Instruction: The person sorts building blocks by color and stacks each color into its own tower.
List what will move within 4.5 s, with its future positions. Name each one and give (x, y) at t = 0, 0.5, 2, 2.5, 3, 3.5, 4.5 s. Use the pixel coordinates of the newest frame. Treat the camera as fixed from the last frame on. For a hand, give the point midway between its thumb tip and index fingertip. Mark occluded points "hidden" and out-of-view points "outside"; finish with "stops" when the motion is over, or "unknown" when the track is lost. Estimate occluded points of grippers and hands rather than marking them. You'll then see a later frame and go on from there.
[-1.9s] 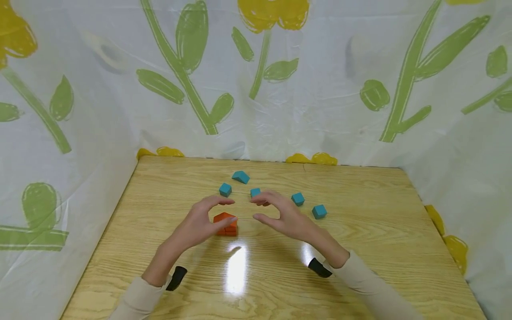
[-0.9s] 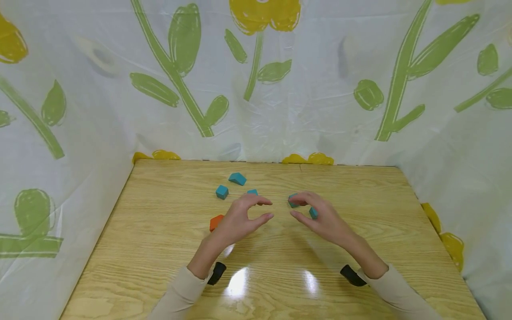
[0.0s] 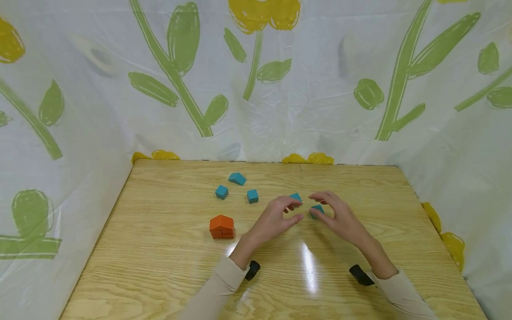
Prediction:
teal cube block: (317, 212) (317, 212) (310, 216) (301, 221) (293, 226) (286, 229) (281, 229)
left hand: (302, 212) (313, 211) (310, 218) (301, 223) (293, 230) (287, 233) (281, 234)
right hand: (310, 206) (317, 204) (311, 219) (302, 224) (293, 229) (286, 232) (291, 213)

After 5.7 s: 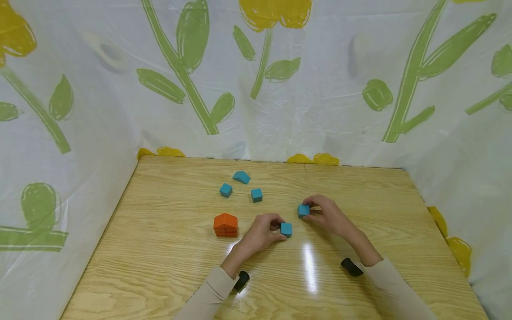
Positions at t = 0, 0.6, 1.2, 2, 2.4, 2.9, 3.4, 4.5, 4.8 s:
teal cube block: (303, 211) (303, 224) (298, 228) stops
teal cube block: (257, 195) (257, 195) (257, 195) (257, 195) (257, 195) (257, 195) (257, 195) (273, 195) (280, 197)
right hand: (302, 213) (301, 227) (295, 230) (289, 205) (281, 196) (268, 192) (256, 193) (271, 197) (278, 199)

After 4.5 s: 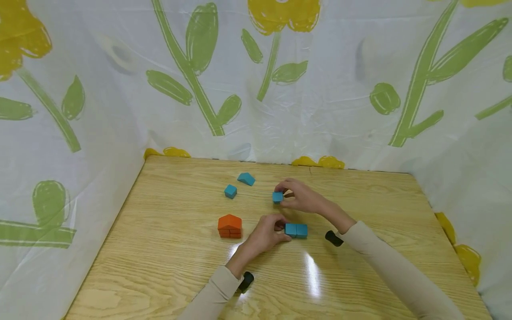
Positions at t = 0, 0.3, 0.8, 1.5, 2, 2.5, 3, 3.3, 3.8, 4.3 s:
teal cube block: (278, 197) (285, 199) (293, 206) (293, 223) stops
right hand: (276, 199) (283, 201) (292, 208) (292, 226) (291, 228) (293, 215) (288, 196) (281, 190) (266, 184) (253, 181)

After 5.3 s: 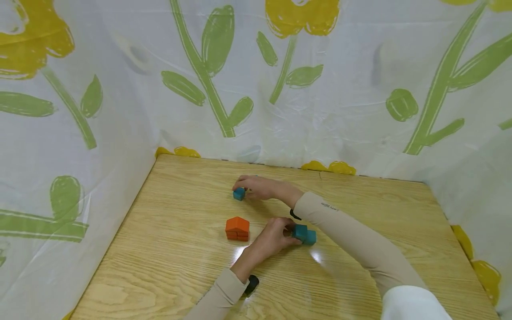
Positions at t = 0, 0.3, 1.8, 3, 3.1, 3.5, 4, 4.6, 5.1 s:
teal cube block: (239, 194) (240, 195) (270, 187) (297, 201) (299, 205) (308, 211) (319, 224) (314, 232) (313, 232)
right hand: (237, 194) (237, 195) (267, 189) (293, 205) (296, 207) (306, 214) (317, 228) (311, 236) (310, 238)

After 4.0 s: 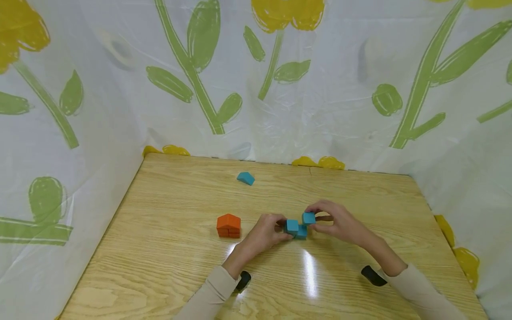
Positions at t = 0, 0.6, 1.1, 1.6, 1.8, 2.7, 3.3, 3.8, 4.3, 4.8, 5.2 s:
teal cube block: (309, 219) (304, 227) stops
right hand: (307, 222) (302, 230) (301, 232) (299, 231) (298, 225) (291, 191) (278, 182) (265, 176) (253, 174) (242, 179) (243, 181)

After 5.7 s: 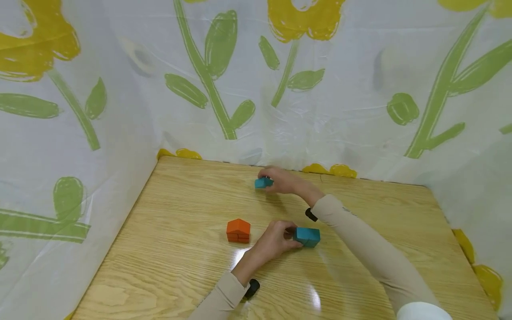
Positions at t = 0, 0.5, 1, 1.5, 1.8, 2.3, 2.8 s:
teal triangular roof block: (263, 183) (275, 185) (286, 191) (295, 200) (301, 209) (309, 222) (309, 229)
right hand: (260, 184) (271, 186) (284, 192) (292, 203) (299, 211) (308, 224) (309, 232)

